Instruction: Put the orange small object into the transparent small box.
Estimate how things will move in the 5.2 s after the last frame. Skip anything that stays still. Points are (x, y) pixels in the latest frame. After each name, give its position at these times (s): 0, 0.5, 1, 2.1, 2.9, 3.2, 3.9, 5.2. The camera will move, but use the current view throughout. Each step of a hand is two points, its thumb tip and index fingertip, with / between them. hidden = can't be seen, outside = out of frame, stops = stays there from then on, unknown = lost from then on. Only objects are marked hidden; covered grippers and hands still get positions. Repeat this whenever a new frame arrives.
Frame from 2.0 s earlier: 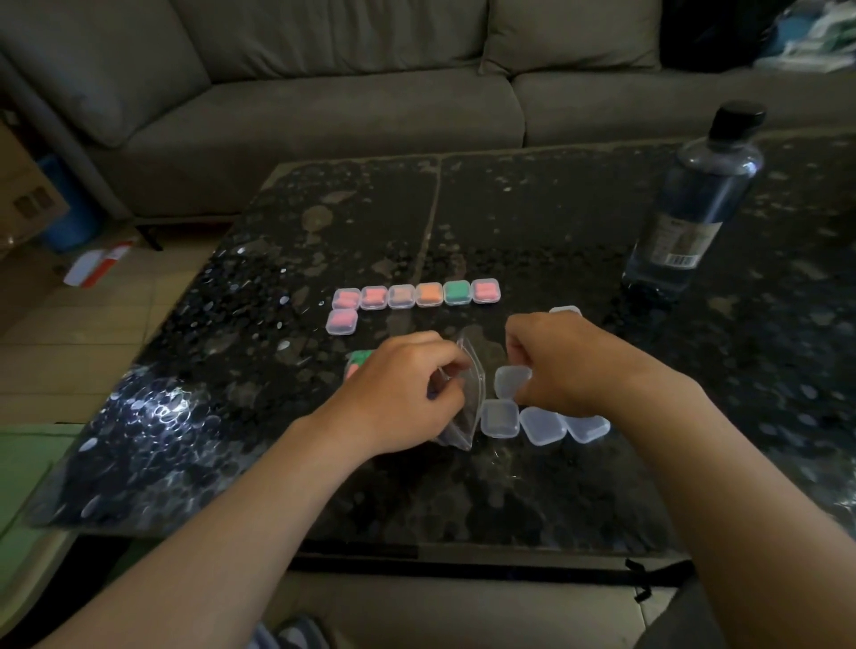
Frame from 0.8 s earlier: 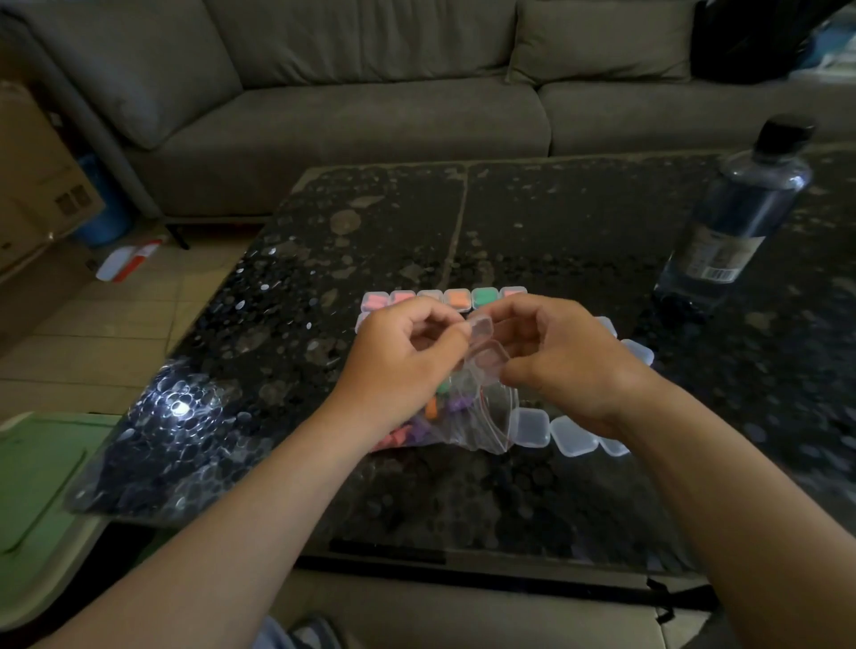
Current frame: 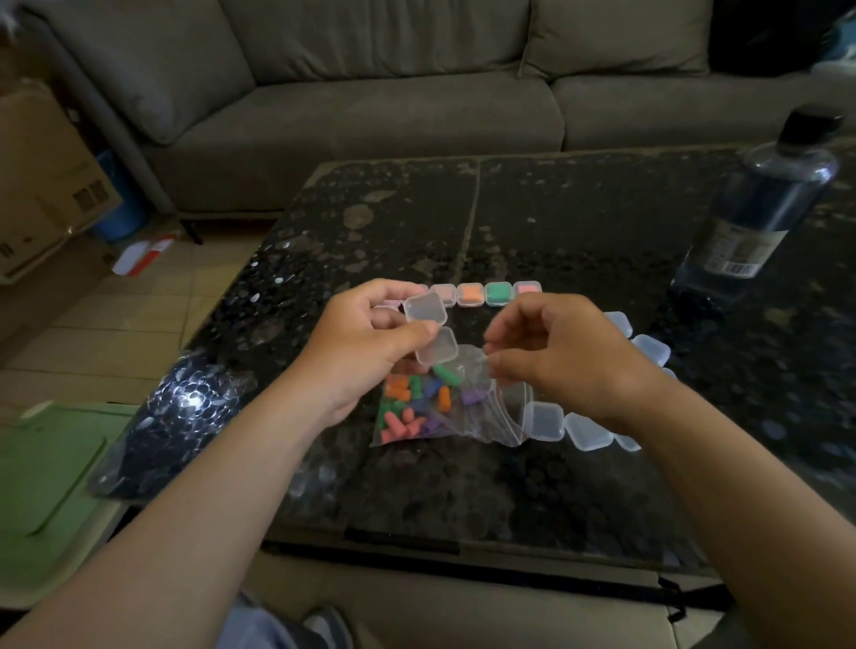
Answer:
small clear hinged box: (432, 332) (399, 359) (399, 370) (399, 377) (403, 377) (416, 356) (447, 346) (386, 360)
clear zip bag of colorful earplugs: (452, 401) (441, 399) (428, 400) (416, 406) (428, 401) (425, 410) (425, 410) (419, 405)
orange foam earplug: hidden hidden hidden hidden hidden (492, 334) (442, 357) (394, 365)
left hand: (431, 328)/(431, 298) (400, 355)/(401, 335) (401, 369)/(402, 347) (403, 375)/(400, 350) (404, 373)/(406, 343) (411, 352)/(424, 314) (437, 353)/(450, 303) (393, 369)/(390, 332)
right hand: (489, 362)/(486, 339) (483, 385)/(493, 385) (467, 383)/(467, 400) (447, 393)/(451, 398) (487, 369)/(487, 372) (495, 340)/(484, 328) (442, 371)/(446, 360) (458, 379)/(475, 413)

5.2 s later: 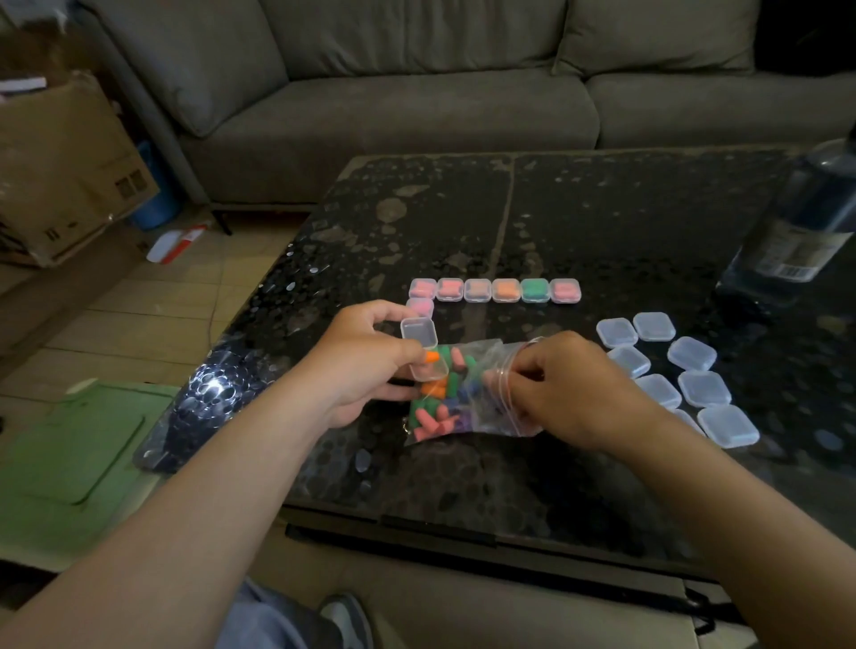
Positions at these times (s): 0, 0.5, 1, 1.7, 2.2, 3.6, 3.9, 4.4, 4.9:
small clear hinged box: (424, 351) (434, 357) (437, 359) (436, 356) (438, 355) (416, 360) (418, 360) (451, 334) (473, 363)
clear zip bag of colorful earplugs: (469, 393) (468, 401) (465, 403) (464, 400) (462, 402) (465, 395) (469, 391) (483, 384) (498, 390)
orange foam earplug: (432, 356) (441, 362) (445, 365) (443, 362) (448, 361) (424, 367) (426, 367) (459, 338) (481, 370)
orange foam earplug: hidden hidden hidden hidden hidden hidden hidden (516, 371) (554, 324)
left hand: (431, 360)/(428, 323) (441, 368)/(438, 332) (443, 370)/(442, 333) (442, 365)/(439, 331) (445, 367)/(440, 328) (421, 371)/(418, 338) (430, 372)/(424, 333) (455, 346)/(453, 298) (477, 378)/(472, 331)
right hand: (497, 372)/(515, 407) (475, 397)/(482, 404) (463, 398)/(473, 402) (459, 402)/(452, 387) (446, 407)/(449, 399) (489, 393)/(489, 390) (496, 396)/(493, 382) (525, 368)/(509, 371) (552, 323)/(546, 308)

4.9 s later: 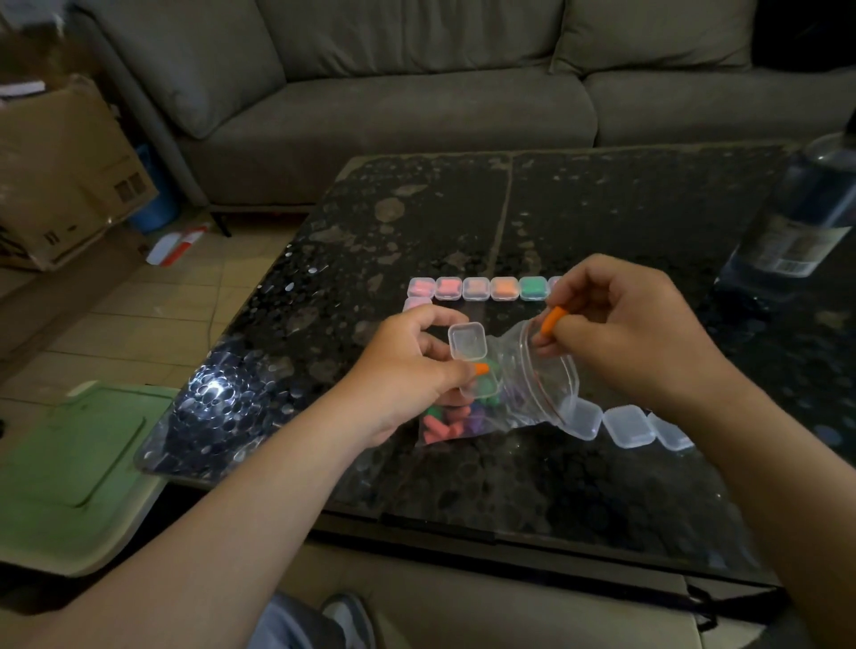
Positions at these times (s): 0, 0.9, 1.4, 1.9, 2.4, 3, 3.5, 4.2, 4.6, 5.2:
small clear hinged box: (472, 361) (466, 332) (469, 329) (487, 335) (490, 339) (477, 329) (442, 308) (448, 313) (445, 308) (442, 305)
clear zip bag of colorful earplugs: (498, 388) (480, 401) stops
orange foam earplug: (480, 368) (478, 334) (477, 333) hidden hidden hidden hidden (448, 309) (445, 304) (443, 302)
orange foam earplug: (552, 321) (481, 346) (481, 347) hidden hidden hidden hidden (448, 316) (445, 312) (443, 309)
left hand: (476, 376)/(471, 329) (478, 340)/(464, 300) (473, 337)/(470, 294) (483, 348)/(491, 327) (476, 349)/(490, 333) (479, 332)/(471, 319) (448, 316)/(438, 306) (421, 325)/(429, 314) (423, 326)/(429, 320) (423, 326)/(431, 323)
right hand: (551, 320)/(544, 305) (487, 346)/(477, 338) (501, 342)/(502, 345) (491, 359)/(485, 316) (492, 353)/(488, 331) (483, 337)/(489, 324) (447, 322)/(447, 305) (461, 316)/(454, 302) (462, 309)/(453, 293) (460, 309)/(450, 296)

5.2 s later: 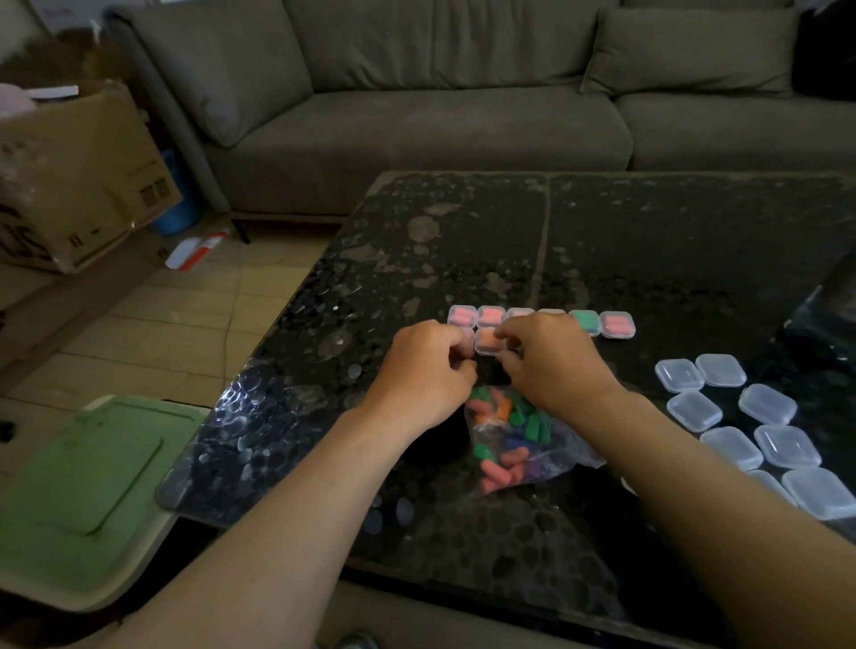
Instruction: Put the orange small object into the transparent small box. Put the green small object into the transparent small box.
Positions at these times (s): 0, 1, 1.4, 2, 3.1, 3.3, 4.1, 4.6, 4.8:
small clear hinged box: (602, 459) (602, 459) (600, 456) (616, 370) (584, 390) (573, 383) (492, 362) (492, 401) (494, 403)
clear zip bag of colorful earplugs: (524, 443) (558, 456) (577, 467) (590, 477) (590, 477) (590, 477) (590, 477) (556, 473) (555, 479)
left hand: (468, 361)/(476, 358) (563, 398)/(564, 392) (586, 397)/(589, 389) (601, 397)/(603, 359) (603, 381)/(624, 388) (581, 356)/(605, 355) (526, 376)/(529, 340) (527, 417)/(522, 378) (532, 421)/(528, 380)
right hand: (506, 343)/(495, 328) (674, 423)/(660, 426) (641, 493)/(647, 470) (659, 407)/(653, 369) (644, 422)/(616, 393) (636, 424)/(606, 382) (651, 420)/(641, 420) (580, 452)/(583, 465) (563, 462)/(582, 471)

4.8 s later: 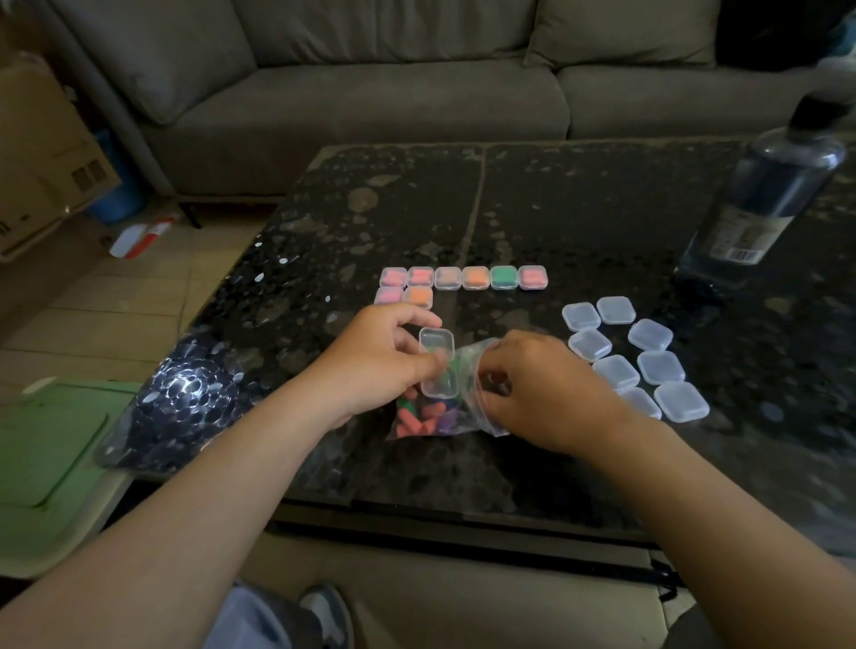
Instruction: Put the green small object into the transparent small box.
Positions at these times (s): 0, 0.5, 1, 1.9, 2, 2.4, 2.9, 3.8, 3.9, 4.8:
small clear hinged box: (437, 363) (437, 364) (438, 364) (465, 352) (464, 352) (462, 348) (440, 351) (441, 358) (440, 358) (457, 335)
green foam earplug: hidden hidden (501, 356) (471, 355) (467, 358) (468, 358) (442, 358) (445, 364) (444, 365) (463, 339)
left hand: (446, 360)/(443, 325) (443, 360)/(444, 328) (443, 362)/(445, 324) (463, 344)/(476, 309) (467, 346)/(474, 309) (457, 357)/(467, 311) (435, 357)/(444, 315) (435, 360)/(449, 319) (434, 358)/(449, 321) (454, 338)/(451, 303)
right hand: (471, 393)/(483, 397) (470, 392)/(473, 378) (498, 366)/(494, 349) (478, 363)/(463, 323) (477, 364)/(460, 324) (486, 349)/(471, 318) (491, 379)/(493, 370) (481, 371)/(473, 382) (484, 367)/(476, 377) (493, 330)/(495, 354)

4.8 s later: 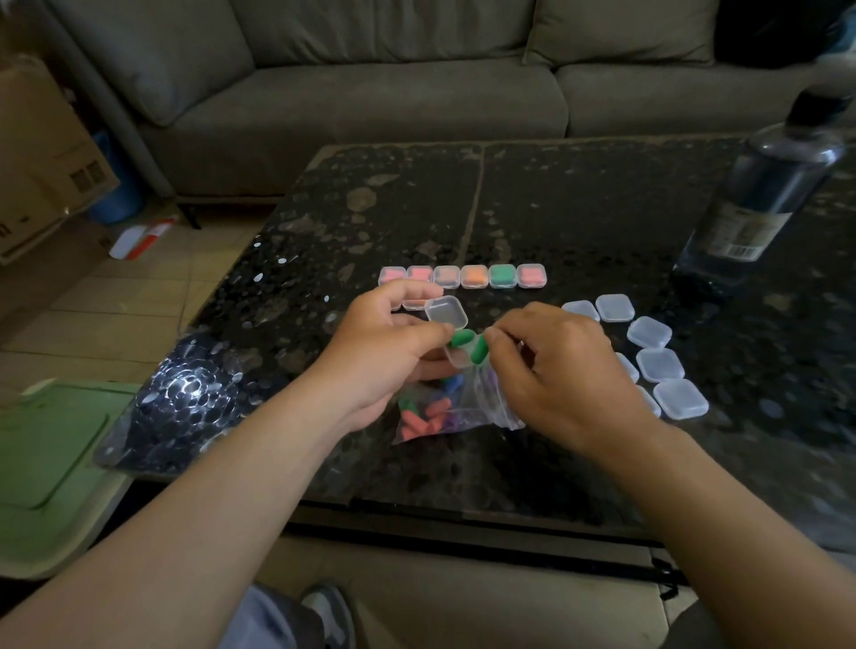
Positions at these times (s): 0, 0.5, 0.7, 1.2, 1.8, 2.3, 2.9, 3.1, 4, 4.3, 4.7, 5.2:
small clear hinged box: (456, 333) (458, 323) (459, 321) (464, 323) (452, 311) (481, 326) (477, 331) (477, 332) (476, 334) (455, 309) (448, 301) (458, 299)
green foam earplug: (461, 337) (466, 329) (466, 326) (472, 329) (457, 319) (481, 324) (477, 327) (477, 328) (476, 330) (455, 305) (446, 297) (458, 295)
green foam earplug: (479, 349) (477, 344) (478, 342) (480, 341) (472, 331) (482, 330) (478, 336) (478, 338) (476, 336) (457, 313) (449, 305) (458, 303)
left hand: (453, 336)/(449, 302) (457, 329)/(453, 293) (458, 328)/(453, 291) (463, 329)/(459, 292) (446, 316)/(450, 279) (471, 331)/(487, 313) (467, 334)/(473, 323) (466, 334)/(472, 323) (461, 334)/(467, 324) (450, 317)/(442, 291) (440, 312)/(430, 280) (413, 316)/(421, 312)
right hand: (491, 328)/(494, 352) (488, 325)/(497, 348) (490, 326)/(489, 328) (490, 323)/(496, 333) (504, 328)/(488, 307) (485, 337)/(483, 284) (487, 332)/(480, 307) (489, 333)/(478, 314) (481, 340)/(475, 318) (471, 319)/(472, 294) (455, 316)/(456, 292) (462, 306)/(464, 287)

